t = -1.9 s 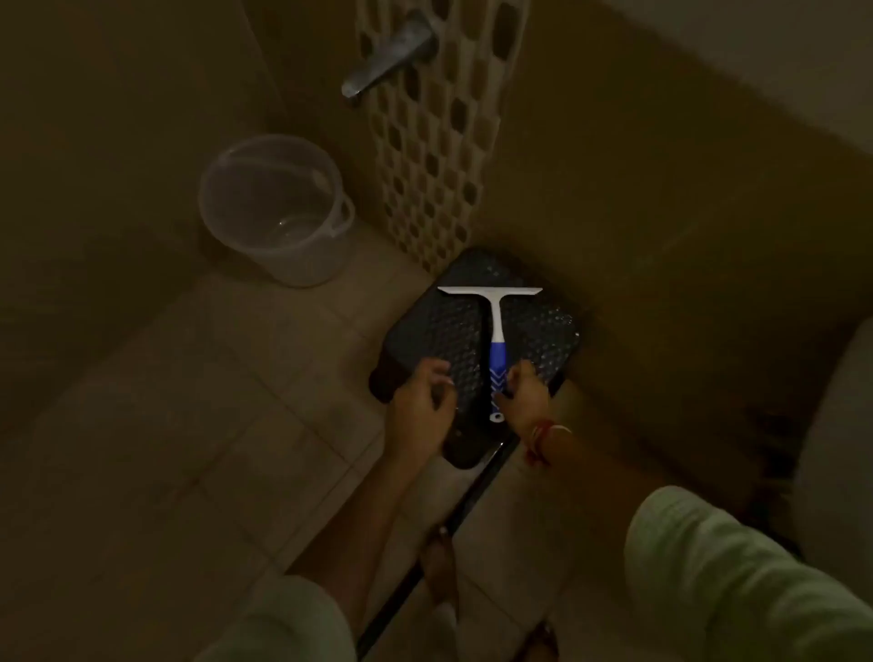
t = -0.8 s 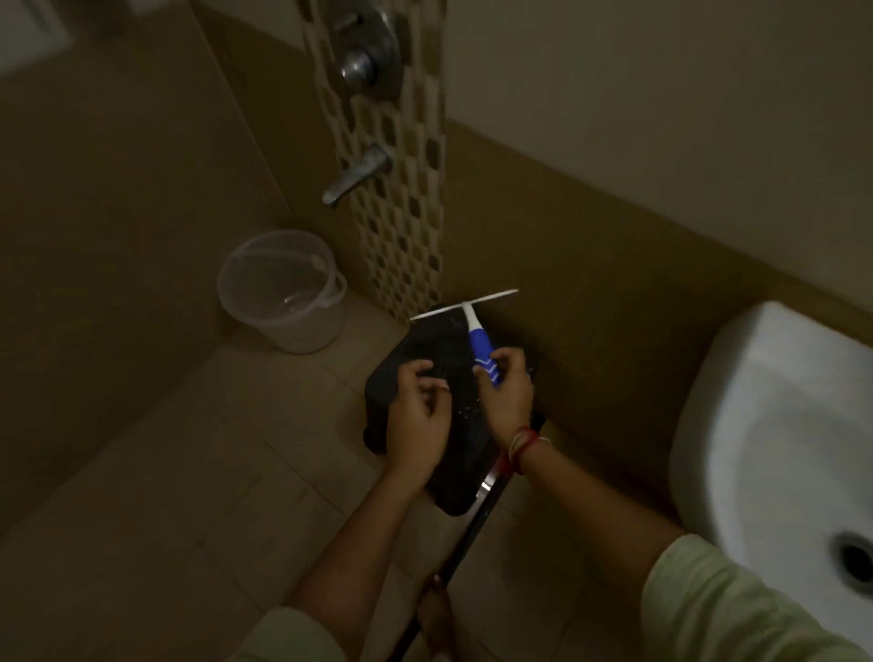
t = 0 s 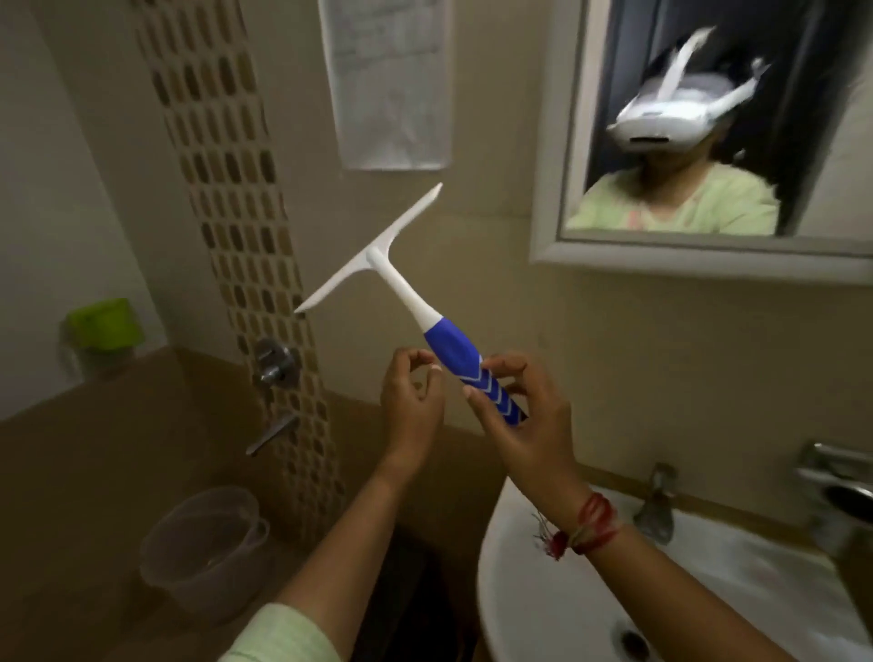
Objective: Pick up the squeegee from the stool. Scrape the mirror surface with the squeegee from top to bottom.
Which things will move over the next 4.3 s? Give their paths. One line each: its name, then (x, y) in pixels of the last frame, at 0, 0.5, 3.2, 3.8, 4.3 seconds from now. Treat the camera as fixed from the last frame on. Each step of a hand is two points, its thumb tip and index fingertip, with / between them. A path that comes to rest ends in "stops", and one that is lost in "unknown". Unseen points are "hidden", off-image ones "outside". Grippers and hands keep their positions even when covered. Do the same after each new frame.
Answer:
white squeegee with blue handle: (430, 321) outside outside outside outside
left hand: (440, 370)/(438, 359) (529, 197)/(523, 176) (547, 80)/(540, 68) stops
right hand: (466, 390)/(480, 367) outside outside/(674, 28) (714, 2)/(658, 58) (696, 69)/(657, 114)

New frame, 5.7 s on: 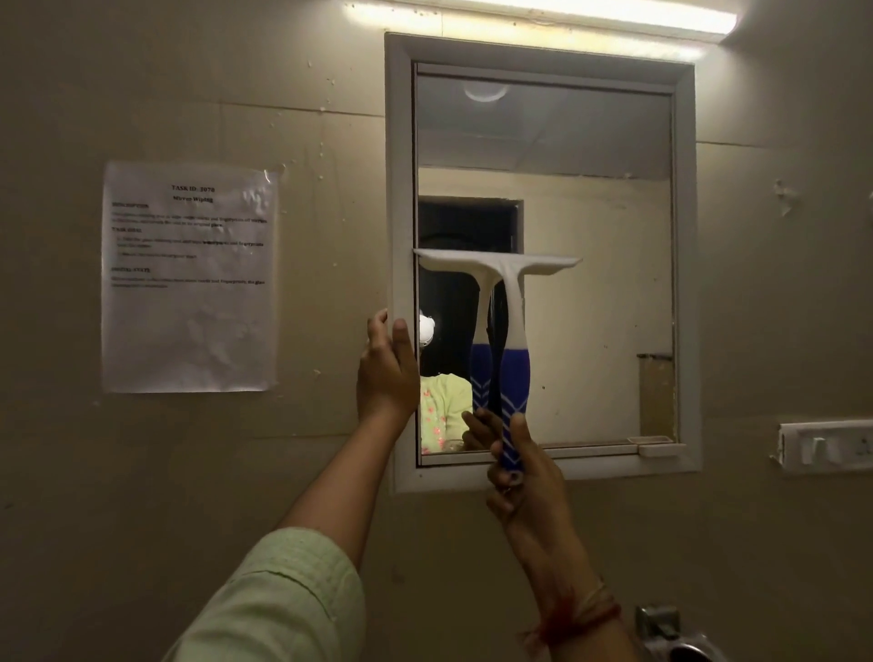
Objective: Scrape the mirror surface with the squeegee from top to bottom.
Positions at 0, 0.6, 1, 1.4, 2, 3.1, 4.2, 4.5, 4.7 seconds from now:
white squeegee with blue handle: (516, 348) (514, 385) (513, 372) (529, 378) (523, 384) (518, 430) (514, 497) (518, 497) (513, 502)
left hand: (398, 320)/(384, 308) (397, 320)/(386, 311) (395, 319)/(390, 315) (394, 320)/(389, 318) stops
right hand: (514, 419)/(481, 425) (507, 455)/(482, 465) (506, 440)/(477, 450) (533, 450)/(517, 468) (520, 459)/(505, 475) (512, 507)/(498, 519) (504, 576)/(493, 593) (512, 576)/(500, 592) (506, 581)/(494, 600)

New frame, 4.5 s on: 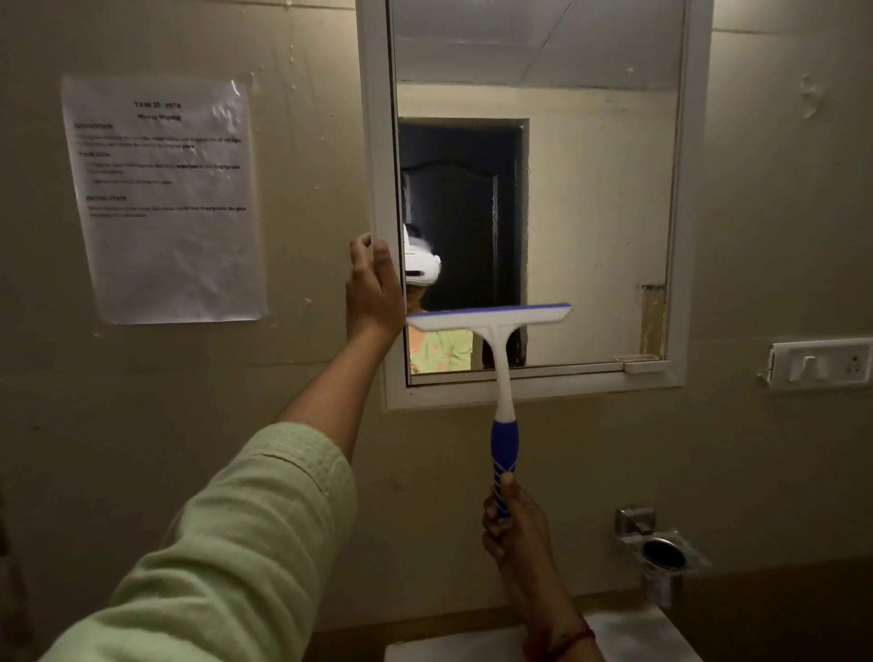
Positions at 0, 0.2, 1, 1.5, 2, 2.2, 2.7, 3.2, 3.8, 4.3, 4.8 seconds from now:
white squeegee with blue handle: (505, 412) (500, 417) (503, 437) (504, 447) (508, 440) (504, 462) (509, 469) (623, 100) (610, 25) (598, 94) (599, 146)
right hand: (496, 479)/(486, 493) (491, 484)/(481, 500) (498, 502)/(484, 519) (496, 510)/(483, 531) (505, 506)/(491, 527) (500, 525)/(486, 548) (510, 526)/(498, 557) (621, 190)/(579, 229) (620, 92)/(584, 140) (607, 161)/(569, 202) (610, 212)/(580, 246)

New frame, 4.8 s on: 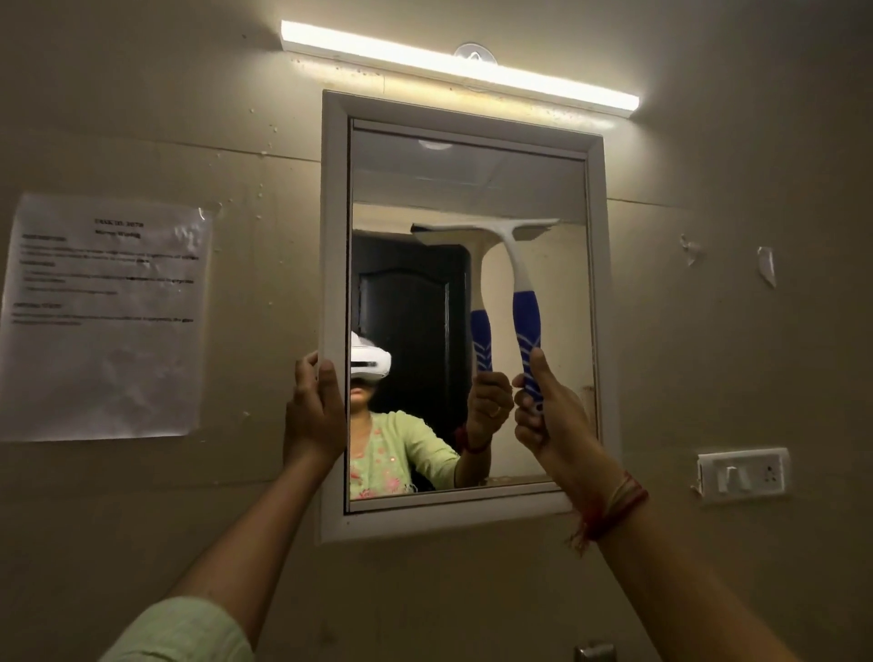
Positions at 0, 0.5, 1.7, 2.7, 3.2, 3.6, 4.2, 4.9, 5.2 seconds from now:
white squeegee with blue handle: (524, 293) (529, 333) (526, 361) (518, 424) (498, 472) (509, 500) (523, 535) (519, 549) (526, 556)
right hand: (539, 345)/(512, 379) (543, 388)/(511, 422) (534, 418)/(502, 448) (522, 489)/(503, 521) (505, 540)/(488, 572) (518, 565)/(502, 610) (534, 596)/(515, 656) (527, 610)/outside (536, 624)/outside

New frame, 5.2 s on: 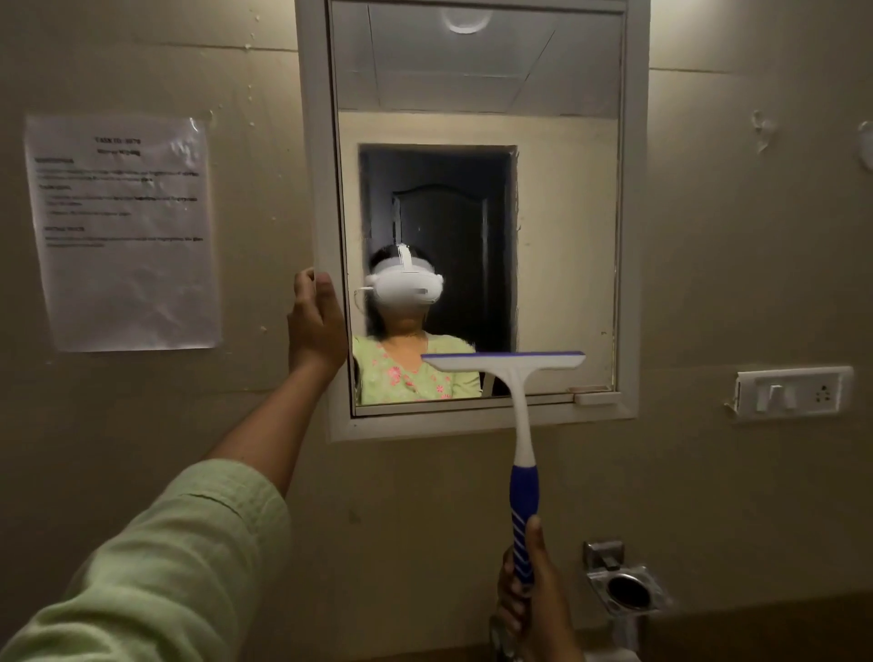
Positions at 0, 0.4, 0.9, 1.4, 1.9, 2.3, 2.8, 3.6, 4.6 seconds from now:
white squeegee with blue handle: (524, 460) (526, 450) (523, 456) (558, 317) (574, 114) (581, 137) (577, 178) (576, 263) (577, 358)
right hand: (528, 518)/(506, 573) (531, 512)/(509, 568) (530, 521)/(505, 574) (567, 385)/(534, 429) (596, 171)/(566, 218) (592, 195)/(559, 241) (586, 234)/(552, 278) (587, 318)/(559, 363) (584, 418)/(560, 457)

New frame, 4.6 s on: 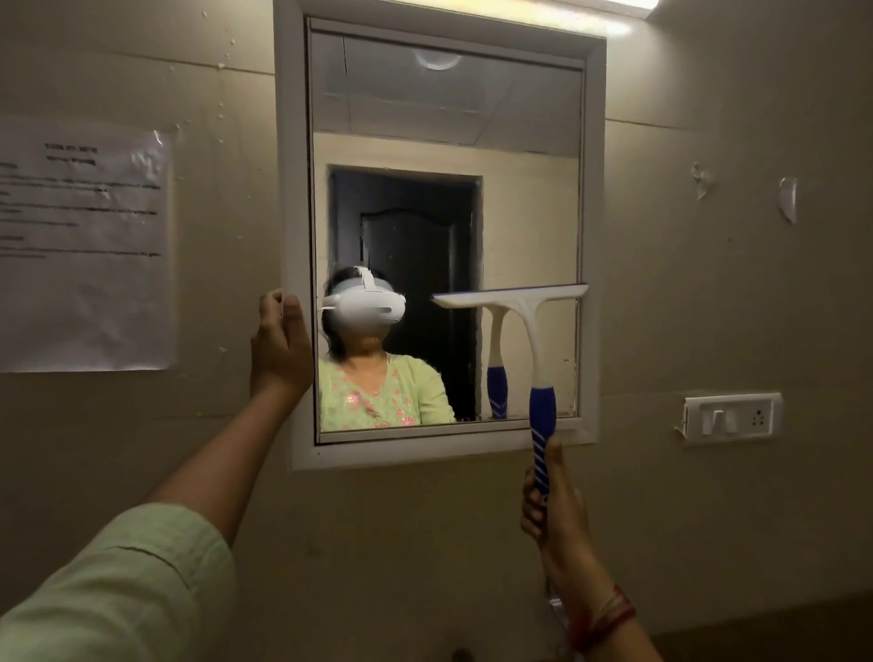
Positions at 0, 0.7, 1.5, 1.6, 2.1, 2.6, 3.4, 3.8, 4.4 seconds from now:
white squeegee with blue handle: (542, 385) (536, 405) (531, 435) (531, 467) (530, 471) (532, 468) (534, 509) (534, 518) (518, 206)
right hand: (549, 444)/(526, 483) (542, 463)/(515, 501) (533, 497)/(504, 536) (536, 528)/(508, 570) (535, 531)/(508, 575) (539, 528)/(512, 572) (545, 570)/(518, 613) (545, 585)/(515, 623) (504, 284)/(472, 280)

